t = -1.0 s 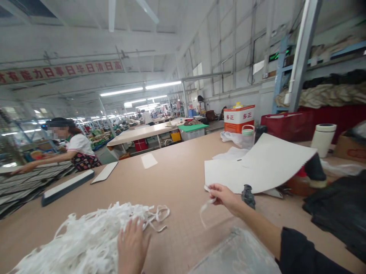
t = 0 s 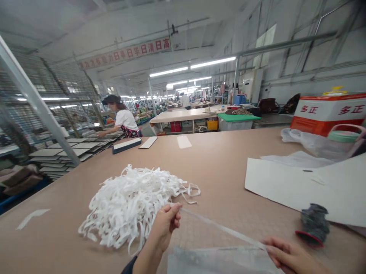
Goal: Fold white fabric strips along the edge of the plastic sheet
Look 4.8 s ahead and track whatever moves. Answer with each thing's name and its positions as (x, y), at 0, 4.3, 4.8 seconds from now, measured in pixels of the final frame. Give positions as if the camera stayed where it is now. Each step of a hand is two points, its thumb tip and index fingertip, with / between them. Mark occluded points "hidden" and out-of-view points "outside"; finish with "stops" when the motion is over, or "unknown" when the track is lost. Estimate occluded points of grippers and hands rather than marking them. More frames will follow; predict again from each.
white fabric strip: (220, 227) (247, 246) (284, 236)
floral fabric panel with translucent backing: (220, 262) (220, 262) outside
right hand: (261, 246)/(261, 255) (306, 254)/(297, 252) (303, 249)/(298, 243)

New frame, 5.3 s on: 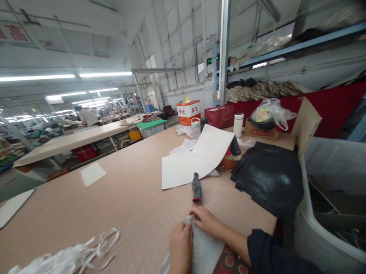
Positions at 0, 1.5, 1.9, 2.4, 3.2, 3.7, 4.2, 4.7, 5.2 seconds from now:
floral fabric panel with translucent backing: (203, 255) (205, 256) (201, 261) outside outside outside outside outside outside
left hand: (189, 232)/(192, 228) (188, 236)/(192, 225) (186, 234)/(191, 231) outside/(172, 273) outside outside outside outside outside
right hand: (197, 222)/(190, 217) (191, 217)/(189, 216) (193, 226)/(187, 229) (194, 242)/(188, 244) outside outside outside outside outside

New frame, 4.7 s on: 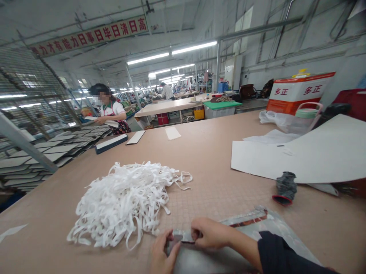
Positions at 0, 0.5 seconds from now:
floral fabric panel with translucent backing: (229, 256) (227, 244)
right hand: (199, 242)/(193, 242) (181, 233)/(177, 237)

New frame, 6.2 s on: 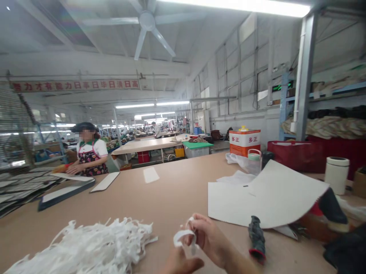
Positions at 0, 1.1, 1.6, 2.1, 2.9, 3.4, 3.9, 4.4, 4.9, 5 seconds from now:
white fabric strip: (182, 234) outside outside outside outside outside outside outside outside outside
left hand: (199, 264)/(194, 232) (164, 257)/(169, 257) outside outside outside outside outside outside outside outside
right hand: (192, 224)/(194, 229) outside unknown

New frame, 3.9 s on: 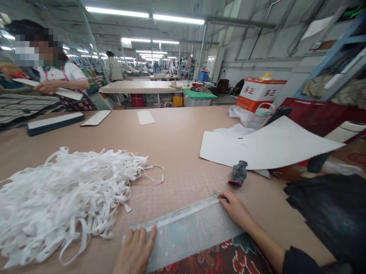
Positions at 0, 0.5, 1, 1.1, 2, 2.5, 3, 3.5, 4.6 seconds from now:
white fabric strip: (183, 214) (191, 210) (188, 210) (188, 209) (175, 216) (180, 215) (189, 211) (187, 207) (188, 207)
floral fabric panel with translucent backing: (194, 237) (194, 237) (194, 237) (194, 237) (194, 237) (194, 237) (194, 237) (222, 227) (229, 224)
left hand: (138, 244)/(155, 228) (157, 232)/(173, 218) (167, 223)/(175, 219) (174, 220)/(180, 219) (191, 219)/(195, 214) unknown
right hand: (221, 199)/(219, 201) (222, 199)/(219, 199) (222, 199)/(219, 199) (222, 199)/(219, 198) (225, 197)/(220, 196) (228, 209)/(219, 205) (231, 200)/(229, 200) (232, 201)/(229, 202) (226, 193)/(224, 194)

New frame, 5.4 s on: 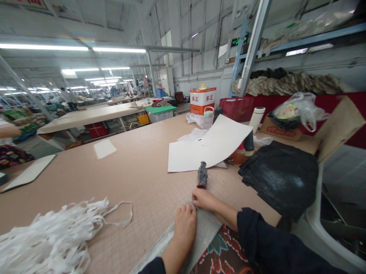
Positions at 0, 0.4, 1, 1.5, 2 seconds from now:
white fabric strip: (161, 245) (160, 244) (151, 256) hidden hidden
floral fabric panel with translucent backing: (198, 242) (197, 242) (190, 255) outside outside
left hand: (192, 214)/(194, 207) (191, 213)/(193, 208) (181, 229)/(185, 227) outside outside
right hand: (196, 201)/(194, 201) (194, 198)/(193, 198) (196, 217)/(191, 218) (201, 219)/(190, 220) outside

